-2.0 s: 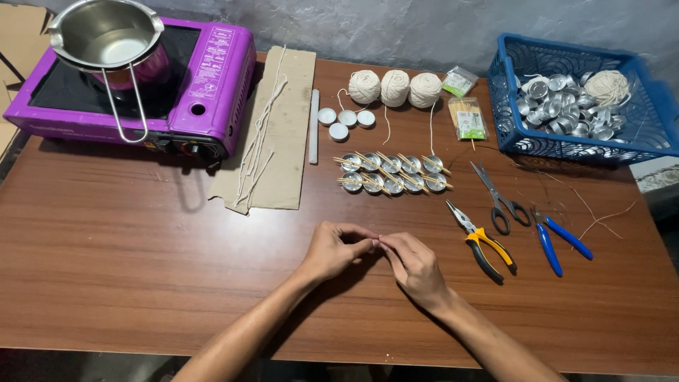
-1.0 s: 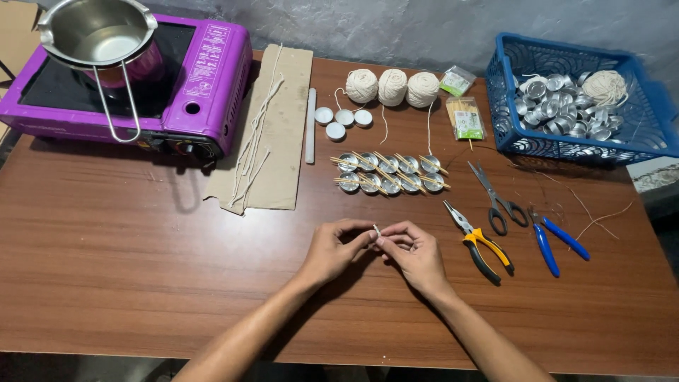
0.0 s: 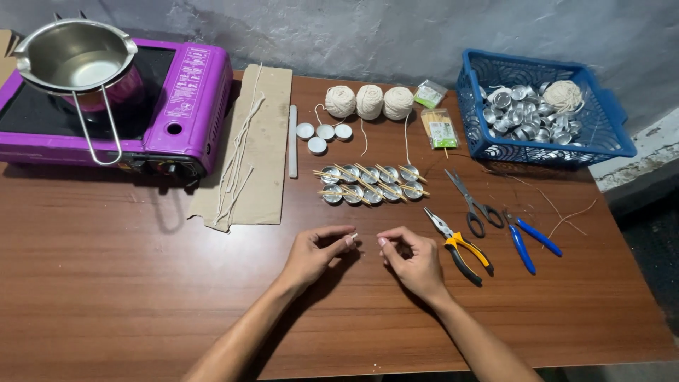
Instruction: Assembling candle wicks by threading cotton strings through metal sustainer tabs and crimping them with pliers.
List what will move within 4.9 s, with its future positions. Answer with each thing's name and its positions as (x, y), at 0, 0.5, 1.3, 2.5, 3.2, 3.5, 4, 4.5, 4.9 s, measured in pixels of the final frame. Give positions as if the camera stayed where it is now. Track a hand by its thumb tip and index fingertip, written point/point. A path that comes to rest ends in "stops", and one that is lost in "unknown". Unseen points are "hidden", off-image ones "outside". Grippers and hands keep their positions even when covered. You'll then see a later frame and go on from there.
short white wick with metal tab: (354, 237) (351, 235) (342, 230) stops
wooden toothpick: (446, 153) (446, 153) (449, 189) (395, 252) stops
left hand: (356, 244)/(356, 231) (351, 239)/(349, 232) (345, 229)/(347, 225) stops
right hand: (383, 241)/(378, 237) (451, 183)/(450, 180) (451, 204)/(456, 208) (453, 159)/(447, 150) (450, 156)/(445, 140) (449, 151)/(444, 141) (446, 154)/(446, 154) (444, 156)/(442, 151) (447, 157)/(444, 145)

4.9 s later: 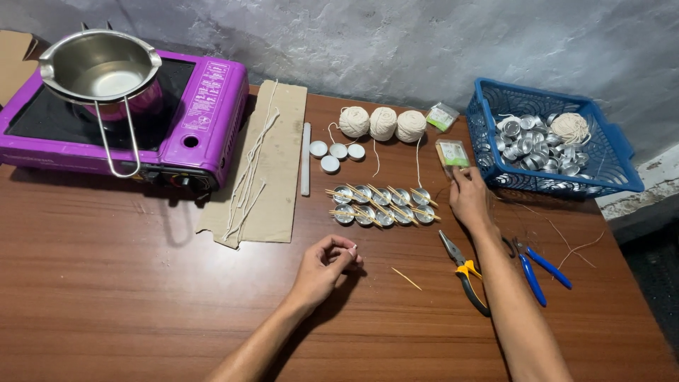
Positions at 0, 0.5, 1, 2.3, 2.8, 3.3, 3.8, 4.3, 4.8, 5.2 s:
short white wick with metal tab: (353, 248) (353, 248) (354, 249) (353, 248) (352, 249) (355, 250) (363, 257) (365, 259) (361, 253) (363, 261)
wooden toothpick: (406, 278) (406, 278) (406, 278) (406, 278) (406, 278) (397, 275) (377, 254) (372, 267) stops
wooden toothpick: hidden hidden hidden (416, 253) (403, 271) (398, 272) (378, 250) (371, 258) stops
left hand: (358, 252)/(359, 246) (356, 252)/(358, 247) (356, 252)/(357, 247) (353, 250)/(352, 245) (354, 252)/(353, 251) (355, 254)/(355, 247) (362, 264)/(357, 244) (364, 267)/(354, 243) (358, 260)/(349, 240) (364, 266)/(356, 241)
right hand: (456, 182)/(453, 171) (458, 180)/(460, 177) (459, 176)/(461, 180) (432, 265)/(435, 267) (405, 285)/(408, 271) (407, 282)/(409, 280) (379, 264)/(377, 254) (374, 267)/(374, 248) (378, 266)/(378, 250) (377, 267)/(376, 255)

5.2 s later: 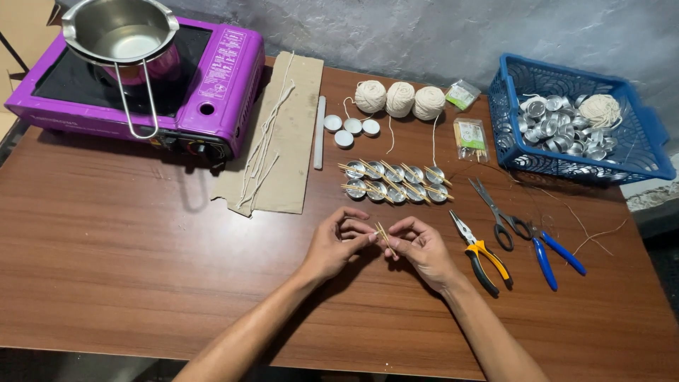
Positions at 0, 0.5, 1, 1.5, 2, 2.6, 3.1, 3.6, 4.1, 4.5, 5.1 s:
left hand: (376, 240)/(368, 216) (376, 240)/(369, 216) (380, 243)/(381, 226) (377, 243)/(378, 228) (377, 239)/(380, 229) (378, 241)/(381, 231) (378, 240)/(381, 232) (378, 240)/(384, 231) (377, 241)/(382, 230) (381, 248)/(381, 230) (381, 245)/(376, 235)
right hand: (388, 242)/(388, 230) (390, 240)/(391, 230) (386, 243)/(383, 236) (383, 239)/(379, 232) (382, 239)/(378, 230) (381, 244)/(376, 236) (380, 240)/(374, 237) (387, 240)/(378, 235) (385, 240)/(377, 235) (389, 237)/(381, 231) (383, 238)/(375, 231)

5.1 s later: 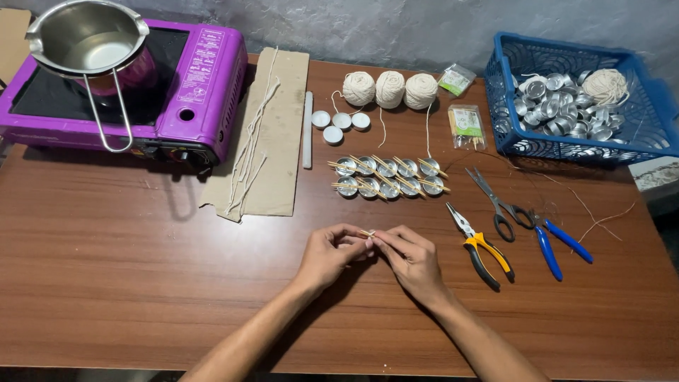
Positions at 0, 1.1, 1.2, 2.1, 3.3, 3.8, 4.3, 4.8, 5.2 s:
short white wick with metal tab: (370, 239) (377, 241) (378, 243) (376, 250) (373, 238) (372, 242) (367, 239) (373, 251) (375, 254)
wooden toothpick: (366, 235) (377, 238) (380, 240) (377, 245) (381, 230) (384, 234) (379, 234) (372, 249) (372, 252)
wooden toothpick: (367, 232) (377, 237) (380, 238) (377, 243) (381, 227) (383, 231) (379, 232) (372, 247) (372, 250)
left hand: (374, 245)/(371, 235) (375, 245)/(378, 238) (376, 252)/(383, 242) (372, 250)/(373, 248) (368, 240)/(372, 234) (369, 244)/(372, 237) (363, 242)/(366, 238) (362, 250)/(366, 247) (363, 252)/(366, 248)
right hand: (376, 238)/(367, 231) (384, 241)/(372, 234) (385, 241)/(374, 235) (384, 246)/(375, 239) (382, 248)/(391, 235) (381, 244)/(377, 243) (383, 247)/(389, 237) (384, 249)/(376, 244) (380, 252)/(373, 248)

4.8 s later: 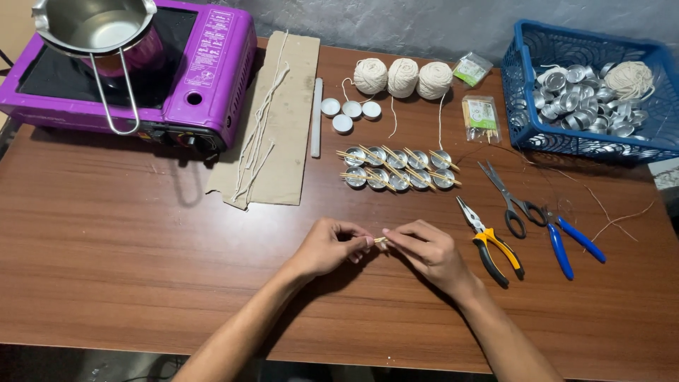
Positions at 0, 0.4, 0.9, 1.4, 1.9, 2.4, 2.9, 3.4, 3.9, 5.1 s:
left hand: (369, 242)/(373, 238) (370, 244)/(373, 240) (376, 249)/(377, 251) (376, 251)/(373, 255) (374, 248)/(374, 252) (372, 251)/(371, 254) (374, 246)/(375, 249) (377, 247)/(376, 251) (372, 251)/(375, 252) (375, 240)/(377, 239)
right hand: (391, 241)/(383, 236) (388, 244)/(381, 240) (388, 242)/(382, 237) (386, 243)/(379, 238) (388, 244)/(380, 236) (387, 239)/(381, 236) (388, 238)/(382, 235) (390, 240)/(382, 230) (386, 246)/(378, 238) (494, 178)/(495, 179)

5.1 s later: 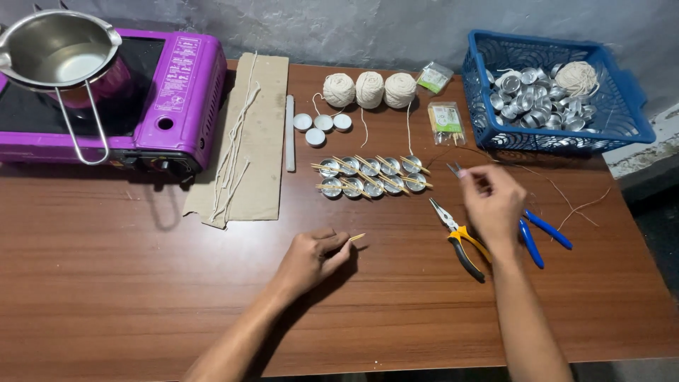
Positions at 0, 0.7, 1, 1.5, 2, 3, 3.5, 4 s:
right hand: (459, 178)/(461, 179) (503, 169)/(500, 159) (495, 186)/(480, 174) (416, 239)/(412, 219) (463, 196)/(471, 193) (448, 171)/(448, 163) (442, 165)/(443, 163) (439, 163)/(441, 161)

